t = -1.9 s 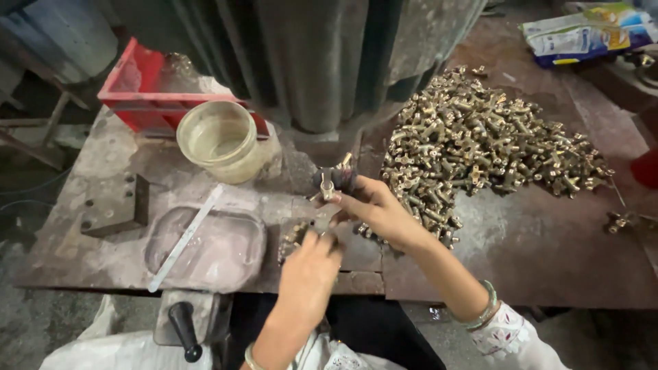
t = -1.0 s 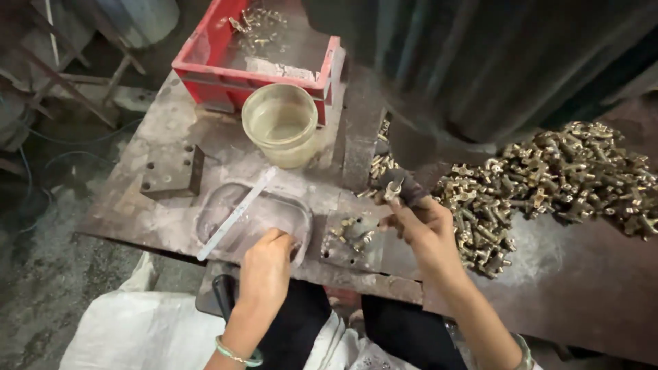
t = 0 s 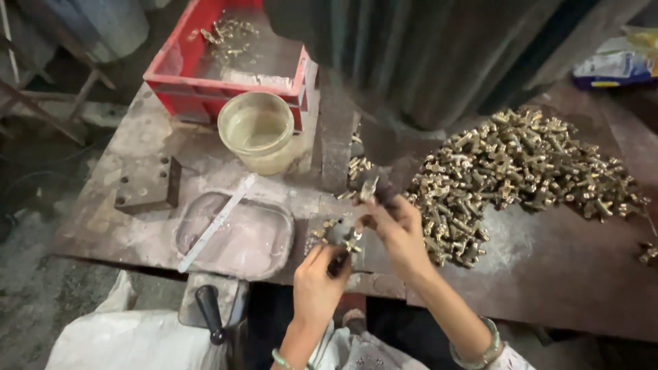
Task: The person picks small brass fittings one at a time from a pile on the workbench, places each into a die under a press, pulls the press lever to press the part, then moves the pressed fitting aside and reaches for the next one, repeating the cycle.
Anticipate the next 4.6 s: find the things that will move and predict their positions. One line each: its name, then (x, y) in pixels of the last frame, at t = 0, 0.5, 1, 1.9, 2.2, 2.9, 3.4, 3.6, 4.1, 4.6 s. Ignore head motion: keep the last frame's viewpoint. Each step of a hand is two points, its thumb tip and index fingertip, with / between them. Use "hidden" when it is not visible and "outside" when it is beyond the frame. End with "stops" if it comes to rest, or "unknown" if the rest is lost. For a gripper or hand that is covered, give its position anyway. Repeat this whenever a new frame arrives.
dark cloth-wrapped holder: (381, 188) (388, 189) (384, 191) (373, 264) (362, 229) (389, 202) (386, 200) (388, 196) (384, 192) (380, 196)
yellowish brass T-fitting: (322, 231) (327, 249) (332, 267) (328, 225) stops
brass valve fitting: (367, 190) (372, 187) (369, 191) (361, 270) hidden hidden hidden hidden hidden hidden
brass valve fitting: (352, 242) (352, 242) (352, 242) (352, 242) (358, 228) (373, 198) (378, 194) (379, 190) (378, 195) (372, 200)
brass valve fitting: hidden hidden hidden hidden hidden hidden hidden (414, 218) (407, 280) (385, 269)
left hand: (345, 261)/(340, 252) (334, 241)/(330, 220) (333, 276)/(325, 256) (349, 275)/(346, 260) (272, 209)/(265, 188) (356, 216)/(354, 203) (401, 253)/(404, 228) (403, 253)/(401, 232) (390, 274)/(398, 269) (361, 284)/(378, 260)
right hand: (371, 202)/(362, 194) (375, 202)/(366, 199) (372, 207)/(364, 202) (371, 282)/(371, 269) (378, 258)/(374, 248) (373, 209)/(365, 208) (369, 212)/(365, 203) (372, 209)/(368, 197) (376, 206)/(363, 197) (379, 205)/(366, 203)

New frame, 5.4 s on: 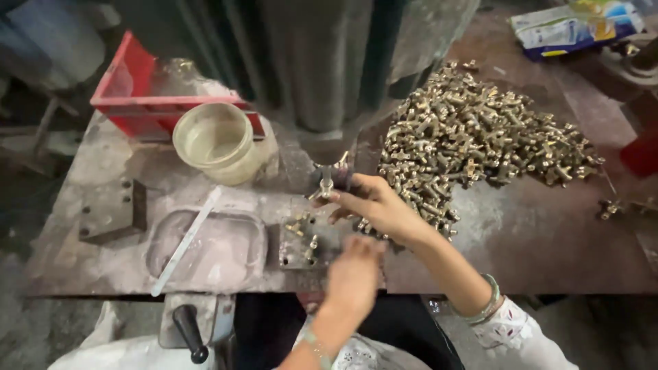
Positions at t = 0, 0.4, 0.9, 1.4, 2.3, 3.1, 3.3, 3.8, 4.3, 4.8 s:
dark cloth-wrapped holder: (340, 179) (347, 189) (345, 182) (342, 186) (346, 183) (344, 192) (344, 190) (349, 238) (323, 242) (355, 196)
yellowish brass T-fitting: (297, 226) (297, 226) (297, 226) (297, 226) (303, 217) (303, 266) (300, 217) (299, 231) (297, 242) (297, 242)
brass valve fitting: (326, 186) (329, 189) (327, 185) (325, 190) (329, 183) (328, 193) (328, 194) (328, 239) hidden hidden
brass valve fitting: (311, 248) (311, 248) (311, 248) (311, 248) (311, 248) (311, 248) (311, 248) (319, 229) (327, 210) (335, 192)
left hand: (366, 263)/(370, 254) (320, 286)/(324, 269) (237, 263)/(242, 259) (271, 280)/(268, 271) (300, 230)/(290, 214) (300, 271)/(289, 253) (293, 237)/(274, 213) (303, 255)/(297, 239) (250, 228)/(245, 216) (332, 207)/(320, 188)
right hand: (333, 198)/(321, 194) (337, 201)/(330, 198) (335, 202)/(328, 200) (333, 200)/(324, 196) (335, 199)/(325, 195) (333, 206)/(324, 203) (337, 210)/(329, 205) (340, 251)/(335, 251) (343, 265)/(336, 254) (343, 210)/(337, 200)

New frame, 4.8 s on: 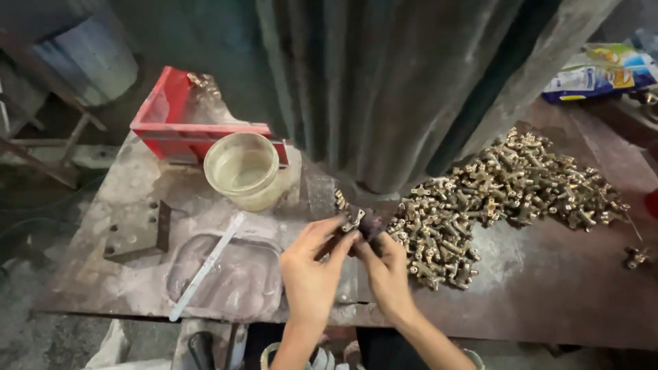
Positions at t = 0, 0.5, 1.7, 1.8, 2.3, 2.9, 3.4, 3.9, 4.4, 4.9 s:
dark cloth-wrapped holder: (370, 225) (363, 225) (365, 215) (361, 219) (365, 218) (361, 221) (360, 216) (360, 217) (363, 220) (359, 235)
yellowish brass T-fitting: (310, 268) (310, 268) (310, 268) (310, 268) (310, 268) (310, 268) (310, 268) (309, 278) (308, 287) hidden
brass valve fitting: (353, 221) (346, 223) (351, 225) (348, 224) (349, 220) (347, 229) (344, 220) (344, 219) (346, 220) (337, 233)
small brass pin: hidden hidden (384, 290) (384, 290) (338, 289) (274, 288) (326, 287) hidden hidden hidden
left hand: (350, 237)/(340, 217) (393, 265)/(397, 239) (344, 293)/(344, 277) (365, 298)/(367, 286) (258, 301)/(270, 281) (262, 298)/(261, 287) (327, 300)/(322, 290) (313, 276)/(309, 253) (308, 296)/(301, 280) (328, 261)/(330, 237)
right hand: (358, 239)/(352, 228) (346, 238)/(341, 235) (356, 234)/(345, 232) (354, 232)/(342, 229) (355, 231)/(346, 224) (354, 236)/(343, 228) (351, 234)/(342, 230) (352, 233)/(342, 230) (352, 234)/(344, 233) (354, 254)/(345, 240)

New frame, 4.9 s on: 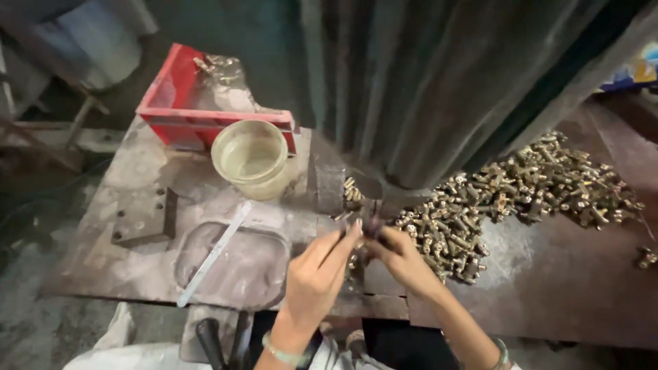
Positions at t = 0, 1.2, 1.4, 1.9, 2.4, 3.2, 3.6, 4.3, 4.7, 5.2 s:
dark cloth-wrapped holder: (374, 229) (378, 223) (381, 220) (384, 212) (384, 224) (384, 212) (383, 217) (383, 215) (381, 218) (374, 214)
brass valve fitting: hidden hidden hidden hidden hidden (391, 316) (373, 299) (344, 271) stops
left hand: (346, 255)/(350, 231) (366, 234)/(347, 214) (351, 236)/(341, 220) (406, 259)/(399, 246) (397, 280)/(395, 272) (400, 320)/(394, 305) (370, 309)/(379, 288) (399, 303)/(402, 298) (285, 293)/(289, 278) (268, 282)/(267, 274)
right hand: (369, 248)/(360, 234) (370, 241)/(362, 228) (376, 225)/(367, 222) (378, 229)/(369, 228) (363, 239)/(355, 232) (377, 230)/(363, 221) (375, 233)/(361, 229) (371, 231)/(360, 226) (371, 230)/(359, 222) (368, 230)/(358, 221)

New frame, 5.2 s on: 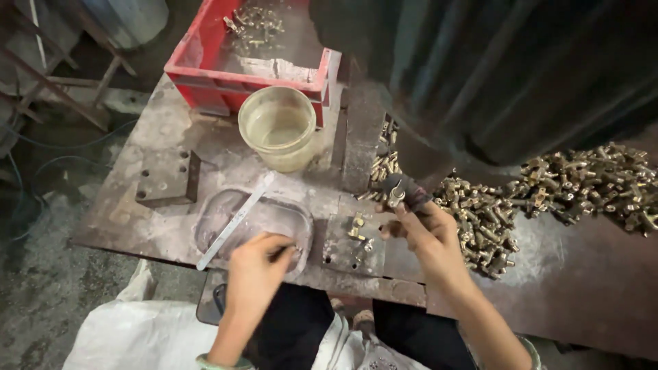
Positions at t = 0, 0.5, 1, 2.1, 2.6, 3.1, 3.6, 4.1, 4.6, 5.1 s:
dark cloth-wrapped holder: (410, 192) (415, 190) (414, 191) (411, 203) (400, 319) (398, 229) (425, 195) (419, 192) (415, 197) (422, 194)
brass valve fitting: (396, 195) (399, 193) (397, 195) hidden (370, 320) hidden hidden hidden hidden hidden
brass valve fitting: (364, 251) (364, 251) (364, 251) (364, 251) (364, 251) (380, 233) (398, 197) (392, 200) (387, 204) (397, 200)
brass valve fitting: hidden hidden hidden hidden hidden hidden hidden (396, 296) (387, 265) (371, 250)
small brass pin: (295, 249) (355, 264) hidden hidden hidden hidden hidden hidden hidden hidden
left hand: (291, 250)/(290, 241) (348, 275)/(343, 266) (347, 248)/(342, 233) (381, 235)/(387, 206) (356, 302)/(356, 284) (388, 247)/(379, 220) (400, 236)/(399, 220) (406, 297)/(404, 282) (384, 288)/(407, 262) (371, 281)/(384, 250)
right hand: (402, 208)/(391, 197) (403, 207)/(392, 201) (401, 207)/(391, 203) (403, 224)/(394, 215) (405, 319)/(405, 304) (389, 242)/(385, 223) (411, 204)/(400, 203) (408, 206)/(395, 205) (406, 211)/(393, 207) (413, 206)/(397, 200)

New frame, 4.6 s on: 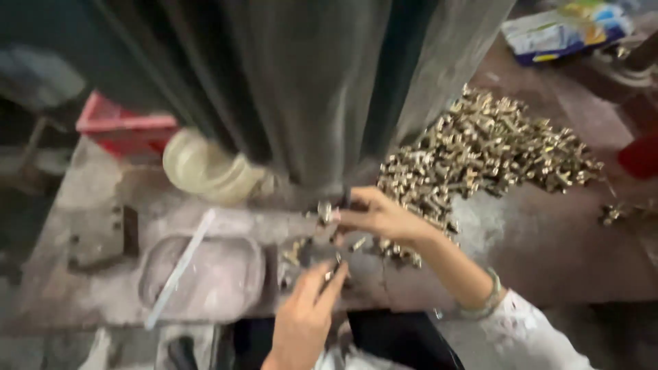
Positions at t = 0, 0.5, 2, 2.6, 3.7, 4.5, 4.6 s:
dark cloth-wrapped holder: (343, 201) (348, 197) (339, 197) (342, 196) (344, 203) (350, 317) (352, 320)
yellowish brass T-fitting: (293, 253) (293, 253) (293, 253) (293, 253) (298, 271) (295, 244) (295, 244)
brass valve fitting: (325, 213) (333, 207) (325, 205) (328, 201) (329, 209) (333, 326) (305, 341)
brass valve fitting: (333, 271) (316, 260) stops
small brass pin: (358, 244) (358, 244) (233, 276) (296, 266) hidden hidden hidden
left hand: (335, 294)/(349, 264) (323, 290)/(329, 257) (238, 280)/(235, 271) (307, 281)/(301, 271) (296, 276)/(284, 257) (312, 305)/(310, 294) (282, 313)/(284, 304)
right hand: (337, 217)/(327, 215) (342, 210)/(328, 208) (334, 215)/(325, 211) (333, 213)/(326, 213) (336, 217)/(327, 216) (351, 330)/(337, 311) (364, 331)/(359, 318)

